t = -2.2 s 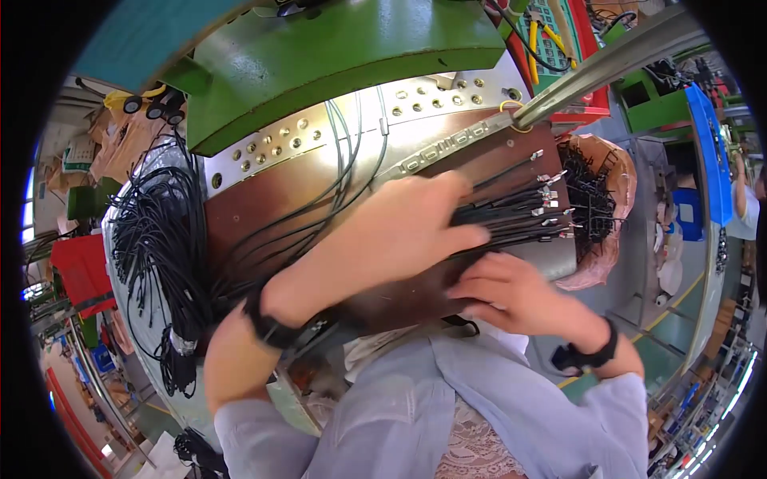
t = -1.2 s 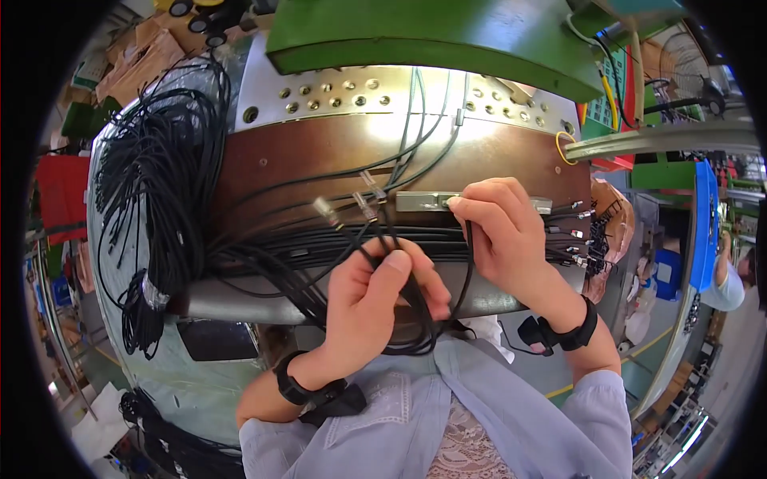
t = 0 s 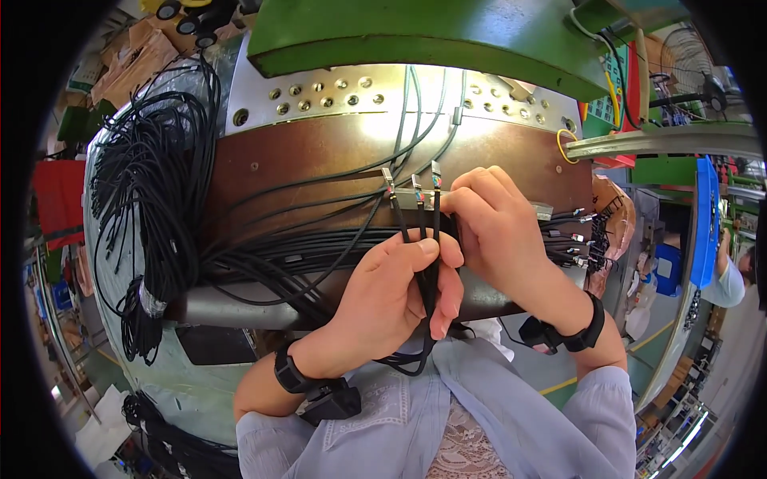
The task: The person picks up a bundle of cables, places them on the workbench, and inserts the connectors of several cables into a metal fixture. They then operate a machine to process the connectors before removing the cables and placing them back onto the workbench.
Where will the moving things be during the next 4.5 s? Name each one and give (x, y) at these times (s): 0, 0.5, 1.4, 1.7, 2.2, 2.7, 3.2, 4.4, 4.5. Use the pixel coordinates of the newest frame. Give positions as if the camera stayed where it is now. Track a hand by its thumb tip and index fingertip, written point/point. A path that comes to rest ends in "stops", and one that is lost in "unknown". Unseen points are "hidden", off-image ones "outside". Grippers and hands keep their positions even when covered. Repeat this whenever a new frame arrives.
slotted metal fixture bar: (467, 202) (472, 205) (484, 207) (477, 202) (468, 203) (471, 203) (471, 203) hidden hidden
slotted metal fixture bar: hidden hidden hidden hidden hidden hidden (419, 64) (438, 125) (438, 125)
small bunch of black cables: (403, 156) (403, 156) (403, 156) (403, 156) (403, 156) (419, 131) (407, 171) hidden hidden
small bunch of black cables: (424, 245) (436, 278) (481, 275) (490, 269) (481, 279) (481, 279) (481, 279) (388, 87) (396, 87)
left hand: (423, 242)/(450, 258) (435, 253)/(484, 274) (516, 258)/(514, 316) (488, 297)/(474, 302) (394, 77)/(396, 79) (435, 56)/(459, 81) (409, 160)/(405, 218) (398, 8)/(419, 25) (422, 20)/(439, 41)
right hand: (462, 215)/(453, 207) (472, 219)/(477, 206) (527, 219)/(525, 211) (522, 211)/(522, 205) (522, 219)/(516, 204) (532, 42)/(517, 58) (431, 76)/(425, 56) (502, 45)/(495, 44) (494, 48)/(491, 38)

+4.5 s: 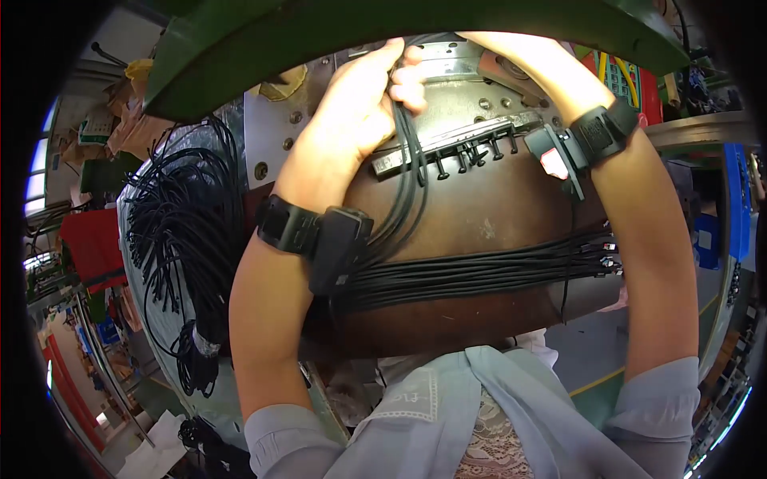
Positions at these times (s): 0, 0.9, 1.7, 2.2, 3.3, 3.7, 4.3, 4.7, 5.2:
slotted metal fixture bar: (458, 141) (458, 141) (458, 141) (458, 141) (458, 141) (487, 181) (486, 229) (484, 229) (482, 240)
small bunch of black cables: (401, 120) (438, 170) stops
small bunch of black cables: hidden hidden hidden hidden (604, 255) (477, 291) (448, 306) (456, 305) (486, 310)
left hand: (412, 40)/(436, 58) (334, 161)/(293, 86) (349, 345)/(344, 334) (452, 397)/(465, 348) (605, 286)/(585, 298) (480, 300)/(504, 305) (451, 312)/(482, 322) (457, 312)/(485, 325) (481, 318)/(512, 326)
right hand: (495, 51)/(489, 39) (566, 125)/(564, 74) (561, 299)/(565, 288) (546, 240)/(543, 198) (550, 289)/(547, 268) (500, 192)/(494, 170) (479, 243)/(473, 236) (480, 247)/(471, 241) (506, 228)/(497, 224)

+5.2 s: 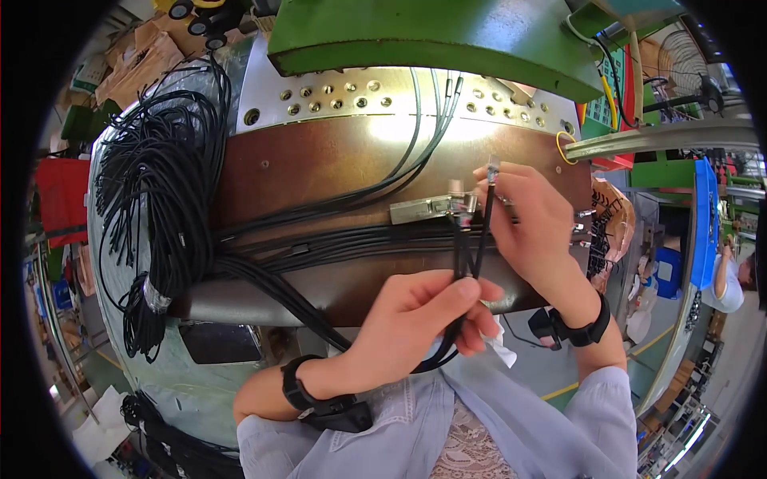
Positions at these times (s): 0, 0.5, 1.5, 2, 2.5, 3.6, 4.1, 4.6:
slotted metal fixture bar: hidden hidden hidden hidden hidden hidden (457, 124) (467, 139)
slotted metal fixture bar: (467, 205) (469, 200) (471, 200) (482, 199) (477, 197) (490, 197) (490, 197) (431, 80)
small bunch of black cables: (431, 138) (431, 138) (431, 138) (431, 138) (431, 138) (414, 109) (85, 184) hidden
small bunch of black cables: (465, 273) (444, 265) (486, 254) (498, 245) (501, 267) (501, 267) (501, 267) (459, 220)
black plastic sprue: hidden hidden hidden hidden hidden hidden (465, 141) (473, 156)
left hand: (462, 276)/(490, 293) (446, 260)/(479, 269) (507, 262)/(517, 296) (521, 243)/(521, 286) (367, 190)/(398, 202) (440, 44)/(474, 75) (53, 237)/(84, 217) (479, 198)/(500, 228)
right hand: (490, 199)/(485, 188) (483, 209)/(484, 201) (509, 205)/(509, 195) (521, 197)/(517, 189) (535, 206)/(530, 198) (486, 46)/(491, 52) (493, 145)/(494, 115) (476, 117)/(465, 91)

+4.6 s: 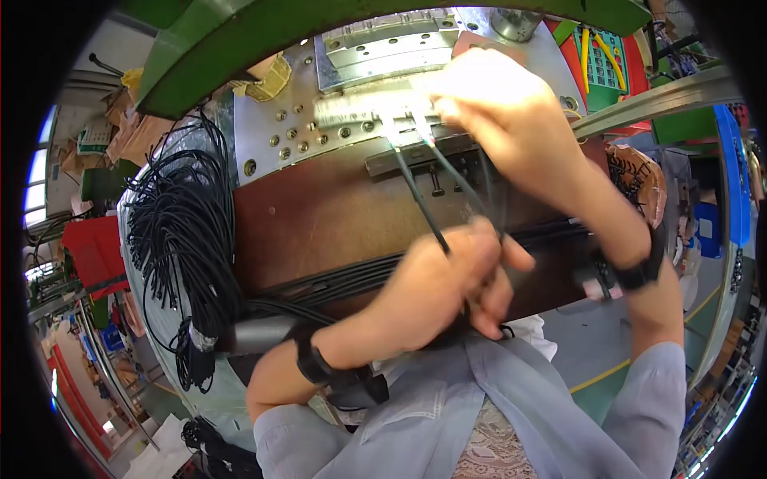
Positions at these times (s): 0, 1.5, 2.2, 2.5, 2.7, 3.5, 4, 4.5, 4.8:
small bunch of black cables: (467, 234) (420, 161) stops
small bunch of black cables: hidden hidden hidden hidden hidden hidden (525, 223) (586, 238) (457, 259)
black plastic sprue: (446, 177) (446, 177) (446, 177) (446, 177) (446, 177) (476, 189) hidden hidden hidden
left hand: (472, 217)/(505, 239) (381, 62)/(350, 46) (369, 362)/(368, 349) (352, 341)/(347, 337) (349, 334)/(346, 328) (468, 290)/(452, 233) (335, 276)/(331, 268) (592, 261)/(574, 288) (464, 274)/(490, 277)
right hand: (463, 124)/(445, 100) (449, 54)/(453, 38) (619, 263)/(633, 243) (558, 301)/(566, 285) (559, 292)/(563, 280) (518, 188)/(510, 173) (532, 296)/(527, 288) (566, 271)/(557, 253) (492, 237)/(479, 208)

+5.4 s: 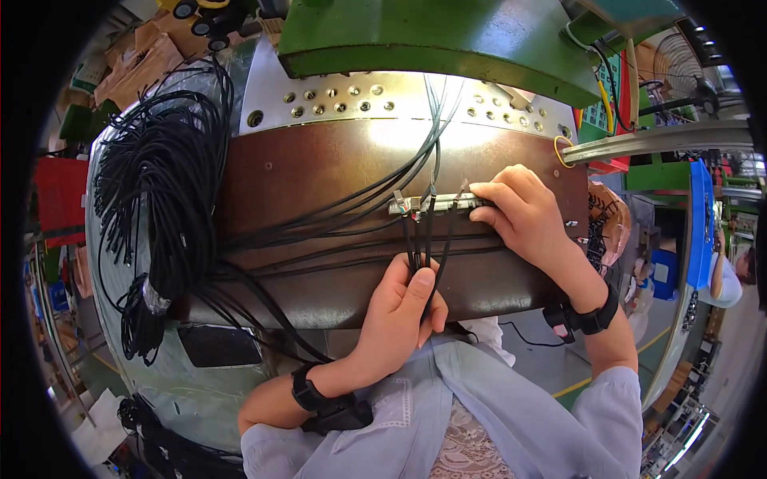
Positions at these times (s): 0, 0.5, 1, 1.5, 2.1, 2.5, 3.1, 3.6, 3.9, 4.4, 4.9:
small bunch of black cables: (425, 150) (425, 150) (425, 150) (425, 150) (425, 150) (425, 150) (425, 150) (423, 120) (416, 123) (409, 121) (77, 206)
small bunch of black cables: (422, 266) (406, 255) (420, 272) (468, 254) (456, 261) (480, 255) (471, 279) stops
left hand: (425, 266)/(440, 270) (408, 259)/(428, 262) (426, 264)/(449, 260) (472, 261)/(499, 283) (471, 252)/(493, 275) (515, 245)/(525, 279) (385, 139)/(404, 148) (433, 61)/(461, 77) (448, 75)/(464, 103) (438, 70)/(464, 101) (49, 249)/(74, 233)
right hand: (479, 212)/(479, 184) (465, 197)/(459, 186) (471, 196)/(472, 186) (494, 203)/(490, 194) (508, 225)/(498, 205) (512, 206)/(511, 194) (517, 209)/(520, 199) (527, 201)/(524, 188) (530, 61)/(521, 65) (480, 49)/(479, 60) (474, 132)/(470, 102)

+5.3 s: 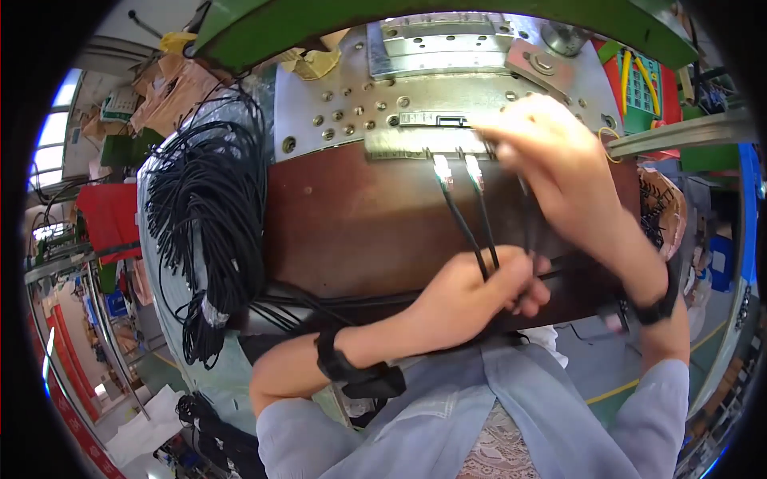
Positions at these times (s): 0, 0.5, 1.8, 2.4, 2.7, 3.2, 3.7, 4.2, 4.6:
small bunch of black cables: (497, 257) (443, 96) (411, 140) stops
large tied bundle of black cables: hidden hidden hidden hidden hidden outside (281, 438) (263, 426) outside
left hand: (503, 246)/(519, 247) (453, 39)/(472, 57) (376, 348)/(388, 305) (351, 311)/(348, 297) (353, 300)/(347, 290) (380, 370)/(374, 354) (200, 411)/(205, 412) (194, 411)/(195, 414) unknown
right hand: (512, 145)/(490, 119) (531, 43)/(523, 55) (671, 220)/(676, 193) (571, 292)/(577, 279) (573, 287)/(577, 275) (619, 237)/(622, 232) (388, 245)/(390, 241) (302, 281)/(290, 278) outside/(187, 465)

